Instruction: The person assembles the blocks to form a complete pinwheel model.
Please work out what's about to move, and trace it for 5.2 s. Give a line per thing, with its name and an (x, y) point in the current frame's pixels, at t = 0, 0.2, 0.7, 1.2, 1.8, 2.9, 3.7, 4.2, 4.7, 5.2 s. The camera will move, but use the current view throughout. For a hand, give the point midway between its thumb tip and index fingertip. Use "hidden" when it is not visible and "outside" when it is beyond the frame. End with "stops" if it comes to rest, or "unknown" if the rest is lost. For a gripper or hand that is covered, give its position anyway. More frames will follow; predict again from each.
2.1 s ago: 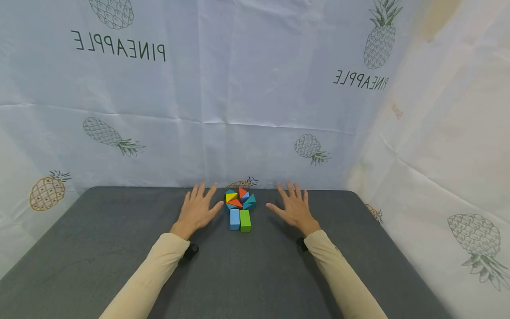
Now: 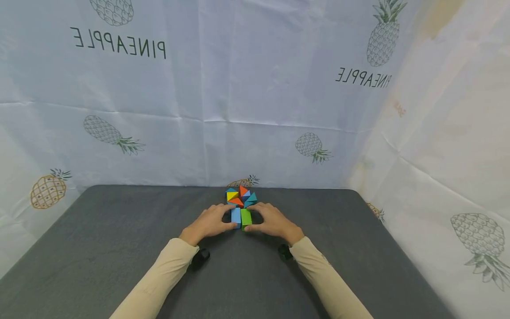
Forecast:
light blue rectangular block: (236, 217) (236, 217) (236, 218) (237, 219) (244, 223) (257, 229) (260, 234) (267, 240) (272, 245) (272, 247)
green rectangular block: (246, 219) (247, 219) (248, 219) (258, 221) (269, 228) (277, 249) (276, 259) (276, 266) (277, 270) (277, 273)
left hand: (235, 218) (235, 218) (234, 220) (236, 222) (243, 225) (256, 232) (258, 236) (266, 243) (268, 247) (270, 250)
right hand: (244, 221) (244, 221) (244, 221) (256, 222) (267, 230) (275, 251) (275, 253) (275, 260) (277, 264) (277, 267)

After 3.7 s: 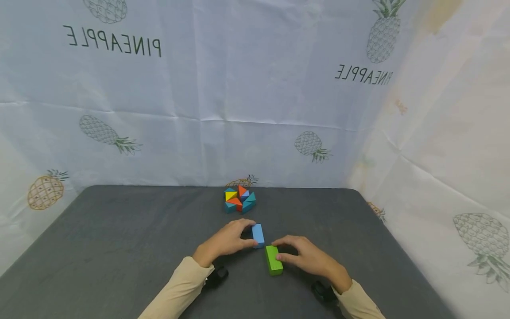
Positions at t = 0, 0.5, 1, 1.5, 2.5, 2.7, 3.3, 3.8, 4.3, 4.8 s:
light blue rectangular block: (258, 235) (266, 241) (270, 246) stops
green rectangular block: (274, 260) (275, 267) (275, 271) stops
left hand: (256, 236) (264, 244) (266, 248) (268, 251) (272, 269) stops
right hand: (273, 254) (273, 261) (275, 266) (275, 268) (276, 266) (276, 266) (276, 265) (276, 262) (277, 247) (273, 234)

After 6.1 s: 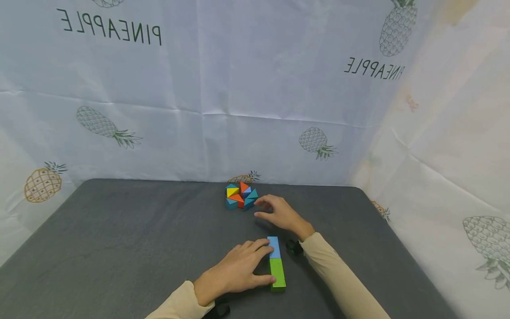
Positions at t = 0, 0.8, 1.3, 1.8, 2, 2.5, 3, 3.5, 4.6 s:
small blue triangular block: (248, 202) (248, 202) (249, 204) (249, 203) (249, 204) (252, 208) (258, 215) (263, 219) (270, 231)
right hand: (254, 212) (246, 208) (245, 210) (246, 209) (247, 209) (249, 211) (258, 217) (264, 221) (269, 230)

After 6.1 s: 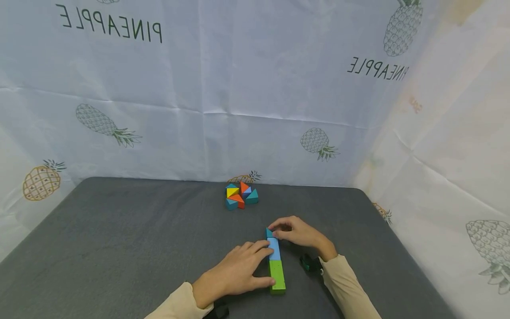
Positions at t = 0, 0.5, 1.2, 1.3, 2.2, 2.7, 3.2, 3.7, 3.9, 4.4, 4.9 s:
right hand: (271, 235) (271, 235) (271, 226) (271, 224) (265, 211) (259, 207) (255, 205) (252, 202) stops

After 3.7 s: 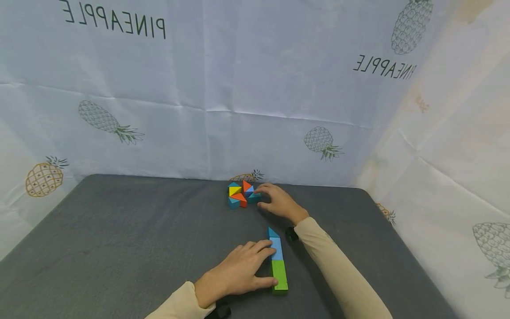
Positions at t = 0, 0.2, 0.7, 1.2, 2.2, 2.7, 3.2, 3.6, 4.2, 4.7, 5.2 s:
teal triangular block: (255, 198) (255, 197) (254, 197) (255, 198) (265, 202) (269, 205) (274, 210) (277, 214) (280, 221) (278, 225) (277, 229)
right hand: (255, 201) (253, 201) (253, 201) (253, 201) (263, 206) (269, 208) (274, 213) (276, 218) (278, 225) stops

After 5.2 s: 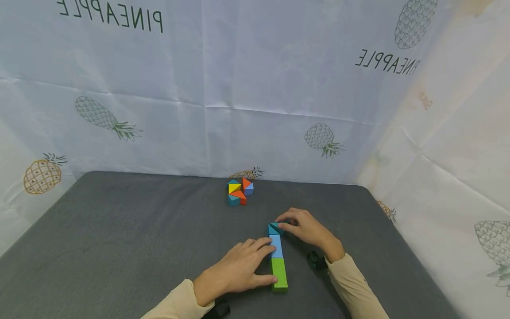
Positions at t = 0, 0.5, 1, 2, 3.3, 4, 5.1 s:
right hand: (278, 227) (277, 228) (275, 229) (269, 229) (269, 227) (271, 223) (263, 202)

